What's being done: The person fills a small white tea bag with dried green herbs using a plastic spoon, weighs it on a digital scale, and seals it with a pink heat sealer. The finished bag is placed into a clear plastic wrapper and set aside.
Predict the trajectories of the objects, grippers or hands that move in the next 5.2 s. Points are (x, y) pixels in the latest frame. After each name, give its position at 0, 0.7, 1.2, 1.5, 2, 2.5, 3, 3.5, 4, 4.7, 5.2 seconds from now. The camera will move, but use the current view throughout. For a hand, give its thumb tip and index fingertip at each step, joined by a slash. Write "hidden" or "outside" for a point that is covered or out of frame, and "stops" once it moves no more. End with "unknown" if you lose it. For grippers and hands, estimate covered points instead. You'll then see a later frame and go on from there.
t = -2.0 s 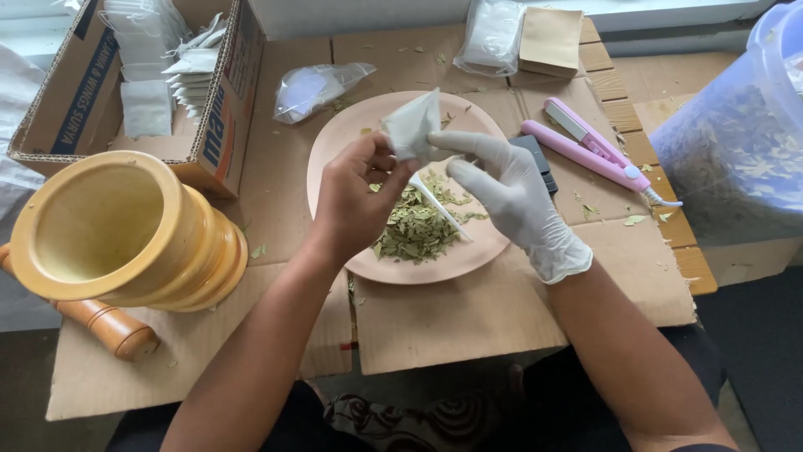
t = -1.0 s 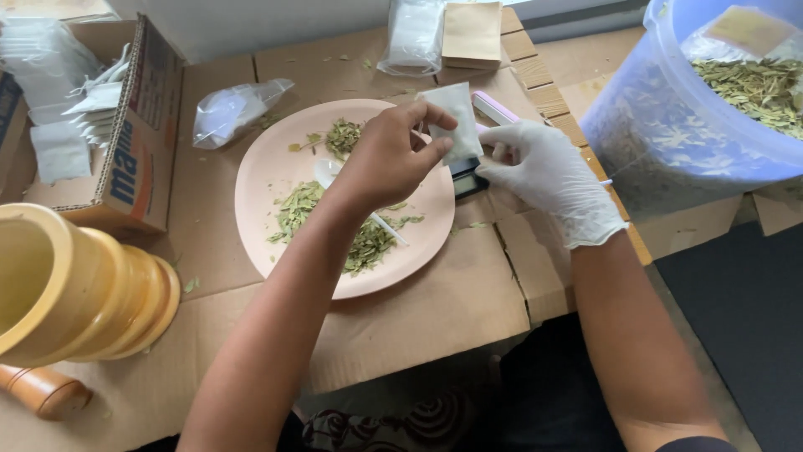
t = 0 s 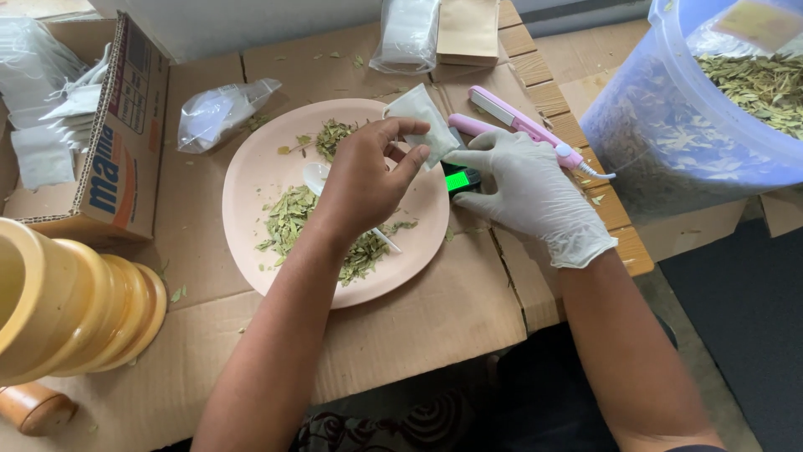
small white tea bag with herbs: (423, 123) (442, 124) (470, 109) (464, 140) (466, 136) (466, 136) (472, 133) (448, 115) (455, 115) (467, 106) (465, 103)
left hand: (423, 148)/(426, 126) (446, 170)/(448, 134) (440, 151)/(448, 121) (451, 170)/(458, 143) (450, 184)/(449, 162) (449, 184)/(447, 153) (450, 187)/(449, 153) (452, 155)/(439, 114) (435, 148)/(416, 90) (455, 164)/(458, 133) (459, 173)/(459, 135)
right hand: (451, 203)/(439, 158) (471, 152)/(472, 94) (481, 134)/(469, 113) (495, 154)/(474, 141) (503, 146)/(472, 134) (499, 144)/(477, 131) (478, 157)/(472, 142) (463, 153)/(458, 126) (470, 143)/(466, 109) (497, 132)/(488, 114) (497, 135)/(483, 117)

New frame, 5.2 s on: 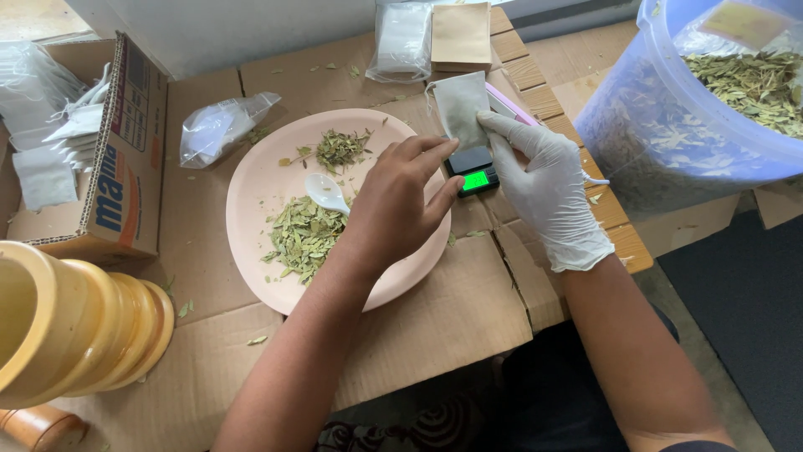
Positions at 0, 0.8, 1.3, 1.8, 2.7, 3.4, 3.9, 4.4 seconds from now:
small white tea bag with herbs: (462, 110) (443, 127) (415, 109) (414, 109) (455, 141) (469, 143) stops
left hand: (460, 179)/(458, 142) (440, 153)/(439, 135) (418, 132)/(416, 118) (418, 133)/(416, 118) (456, 173)/(463, 144) (452, 171)/(455, 139) stops
right hand: (494, 140)/(480, 123) (483, 147)/(466, 116) (520, 171)/(463, 121) (515, 172)/(489, 163) (494, 152)/(472, 137) (497, 154)/(478, 143) (488, 146)/(480, 124) (488, 145)/(478, 123)

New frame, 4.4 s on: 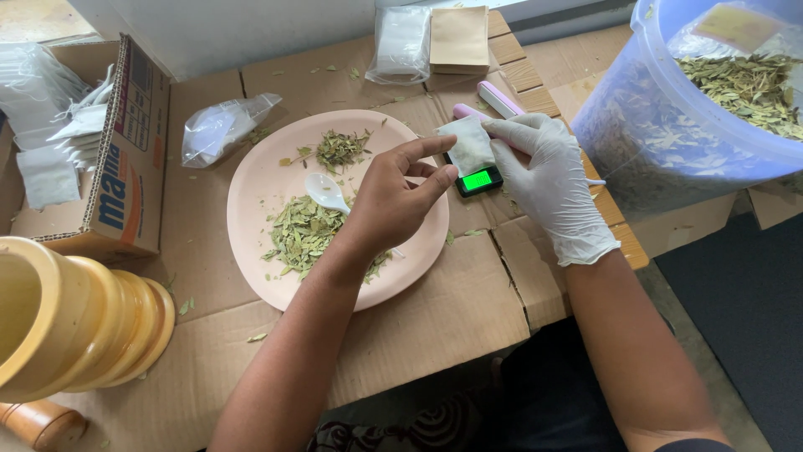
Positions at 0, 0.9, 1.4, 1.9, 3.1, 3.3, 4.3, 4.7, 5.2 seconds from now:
small white tea bag with herbs: (467, 144) (466, 145) (469, 145) (465, 145) (501, 105) (499, 105) (448, 141) (424, 132) (425, 135)
left hand: (452, 169)/(452, 139) (454, 170)/(453, 141) (455, 169)/(455, 139) (454, 169)/(454, 141) (454, 170)/(456, 139) (454, 170)/(456, 140) (461, 168)/(417, 103) (430, 147)/(395, 91) (433, 148)/(400, 92)
right hand: (486, 146)/(476, 124) (494, 153)/(467, 147) (507, 147)/(476, 136) (497, 163)/(458, 150) (494, 130)/(511, 104) (494, 129)/(511, 104) (468, 157)/(468, 129) (514, 160)/(495, 161) (500, 165)/(484, 172)

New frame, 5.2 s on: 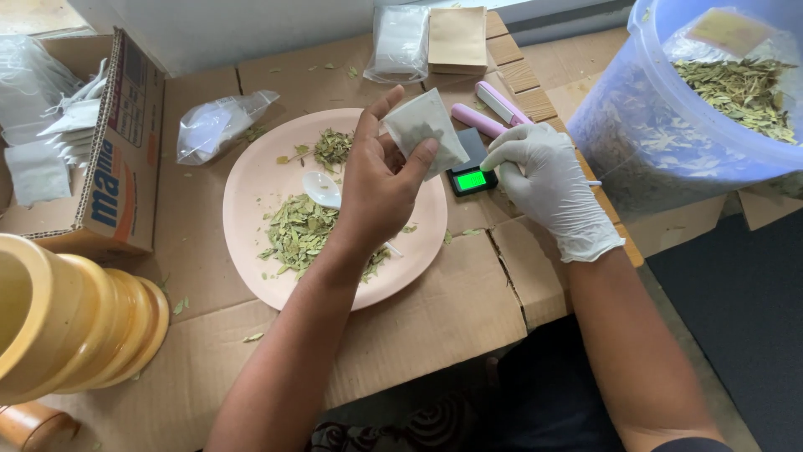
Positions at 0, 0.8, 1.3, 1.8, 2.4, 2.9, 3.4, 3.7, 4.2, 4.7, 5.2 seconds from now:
small white tea bag with herbs: (425, 133) (431, 138) (445, 138) (463, 137) (465, 139) (465, 139) (466, 138) (465, 139) (464, 140) (464, 141) (467, 125)
left hand: (433, 147)/(400, 90) (427, 156)/(414, 99) (438, 156)/(427, 138) (432, 156)/(431, 120) (435, 156)/(433, 124) (431, 158)/(435, 127) (424, 150)/(431, 119) (422, 148)/(417, 106) (426, 148)/(414, 104) (418, 145)/(417, 104) (434, 154)/(419, 113)
right hand: (498, 164)/(482, 171) (471, 179)/(435, 166) (464, 165)/(455, 125) (479, 160)/(459, 139) (502, 149)/(469, 132) (505, 157)/(465, 138) (497, 160)/(458, 140) (498, 160)/(462, 140) (493, 158)/(467, 138) (472, 161)/(462, 144) (478, 152)/(477, 129)

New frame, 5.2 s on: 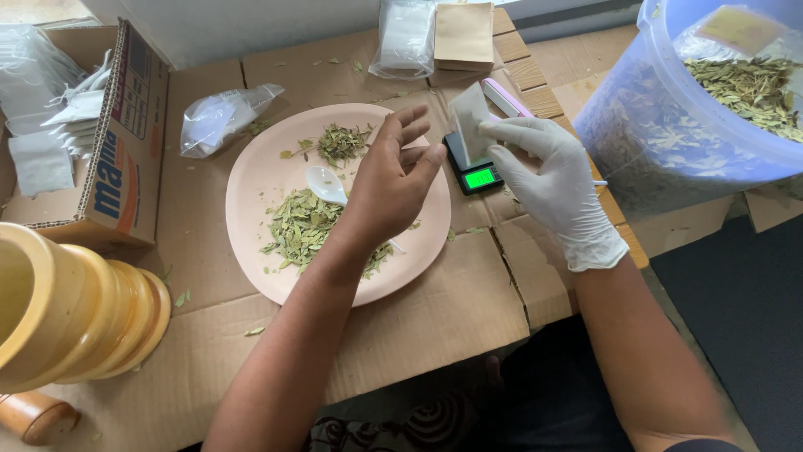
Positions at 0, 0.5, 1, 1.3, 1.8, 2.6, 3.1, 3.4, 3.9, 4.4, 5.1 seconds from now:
small white tea bag with herbs: (472, 123) (368, 114) (310, 178) (302, 167) (305, 175) (305, 173) (313, 165) (323, 188) (323, 179) (326, 177) (324, 168)
white plastic spoon: (331, 190) (331, 190) (355, 209) (358, 182) (362, 161) (370, 164) (372, 163) (371, 191) (367, 187) (370, 185) (384, 176)
left hand: (438, 152)/(423, 110) (385, 148)/(370, 137) (286, 185)/(286, 177) (286, 180)/(287, 170) (287, 186)/(287, 172) (291, 185)/(289, 176) (294, 173)/(283, 142) (301, 176)/(293, 148) (308, 182)/(278, 144) (303, 179)/(271, 139) (287, 172)/(260, 139)
right hand: (482, 150)/(481, 127) (423, 211)/(411, 177) (411, 211)/(406, 202) (423, 178)/(418, 175) (443, 163)/(432, 164) (439, 175)/(436, 171) (434, 177)/(429, 171) (421, 190)/(410, 185) (415, 194)/(402, 185) (414, 192)/(405, 184) (436, 175)/(427, 168)

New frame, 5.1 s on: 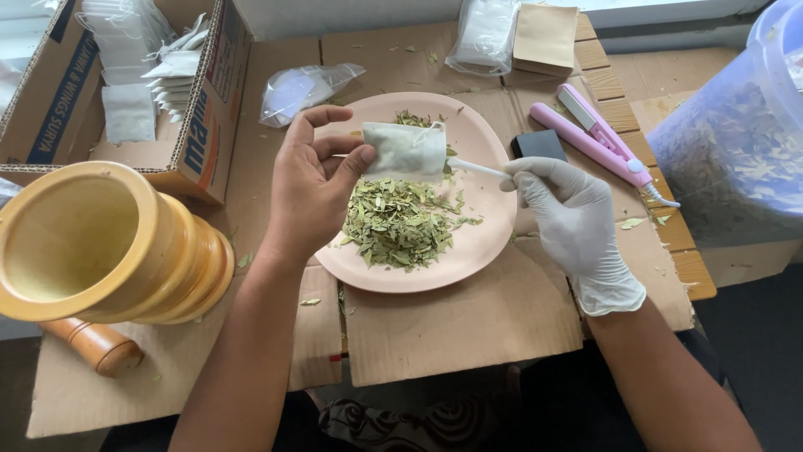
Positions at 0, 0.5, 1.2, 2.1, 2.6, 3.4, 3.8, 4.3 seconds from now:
small white tea bag with herbs: (404, 151) (388, 158) (345, 113) (399, 144) (395, 144) (419, 152) (450, 175) (478, 136)
white plastic spoon: (464, 166) (460, 168) (441, 185) (467, 146) (475, 145) (421, 210) stops
left hand: (371, 150)/(348, 114) (380, 159)/(380, 149) (327, 118)/(322, 106) (390, 164)/(404, 143) (371, 144)/(376, 140) (403, 171)/(394, 170) (427, 180)/(424, 176) (442, 159)/(431, 145)
right hand: (515, 171)/(507, 163) (509, 173)/(501, 166) (504, 185)/(500, 179) (518, 172)/(514, 166) (534, 162)/(527, 154) (466, 212)/(471, 171) (454, 165)/(474, 118) (503, 153)/(512, 117)

